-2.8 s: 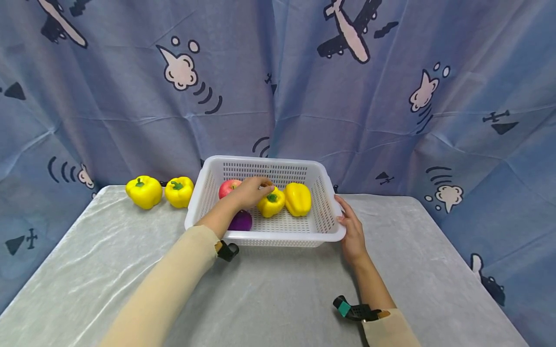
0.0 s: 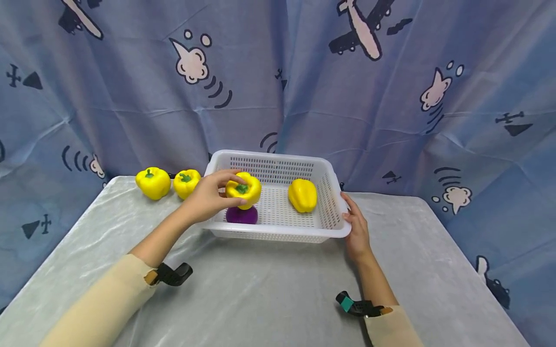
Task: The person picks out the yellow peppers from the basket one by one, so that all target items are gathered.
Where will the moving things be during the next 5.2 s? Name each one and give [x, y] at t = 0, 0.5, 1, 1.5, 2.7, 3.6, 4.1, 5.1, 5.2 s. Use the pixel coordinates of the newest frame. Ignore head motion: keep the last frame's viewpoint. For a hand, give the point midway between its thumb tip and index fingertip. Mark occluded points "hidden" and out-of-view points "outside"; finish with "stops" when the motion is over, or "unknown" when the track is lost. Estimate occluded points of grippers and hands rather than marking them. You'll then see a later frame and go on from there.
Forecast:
small yellow bell pepper: [244, 190] [218, 187] [192, 187] [182, 187] [177, 199] [180, 207] stops
left hand: [255, 193] [228, 189] [201, 189] [190, 190] [188, 200] [192, 207] [194, 207] [191, 193] [195, 189]

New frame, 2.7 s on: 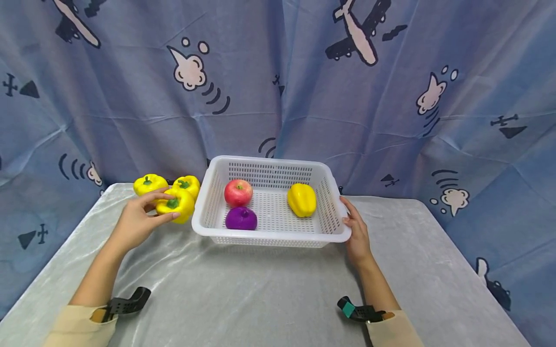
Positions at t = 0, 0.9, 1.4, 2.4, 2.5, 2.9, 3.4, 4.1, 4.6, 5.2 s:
left hand: [187, 206] [190, 213] [192, 213] [190, 199] [193, 195] [219, 180] [250, 171] [288, 171] [307, 183] [315, 185]

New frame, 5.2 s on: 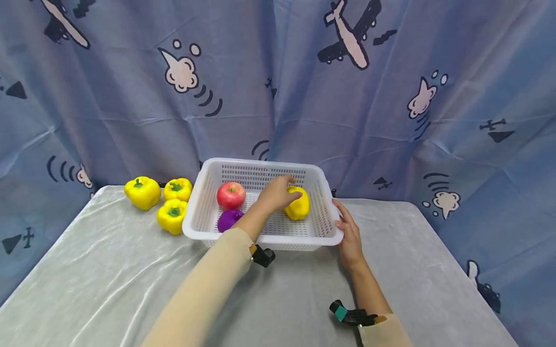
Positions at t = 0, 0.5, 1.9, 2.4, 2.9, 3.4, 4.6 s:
large yellow bell pepper: [296, 203] [296, 201] [300, 223] [299, 224] [299, 225] [301, 219] [267, 209]
left hand: [307, 188] [305, 193] [318, 211] [316, 215] [318, 215] [317, 209] [280, 198]

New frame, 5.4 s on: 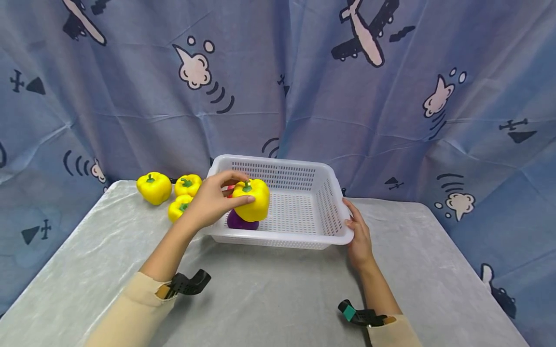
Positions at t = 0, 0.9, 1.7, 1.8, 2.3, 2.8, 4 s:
large yellow bell pepper: [251, 200] [200, 199] [155, 190] [151, 190] [144, 197] [147, 204] [148, 214]
left hand: [261, 190] [203, 191] [159, 183] [155, 184] [152, 188] [157, 195] [159, 204]

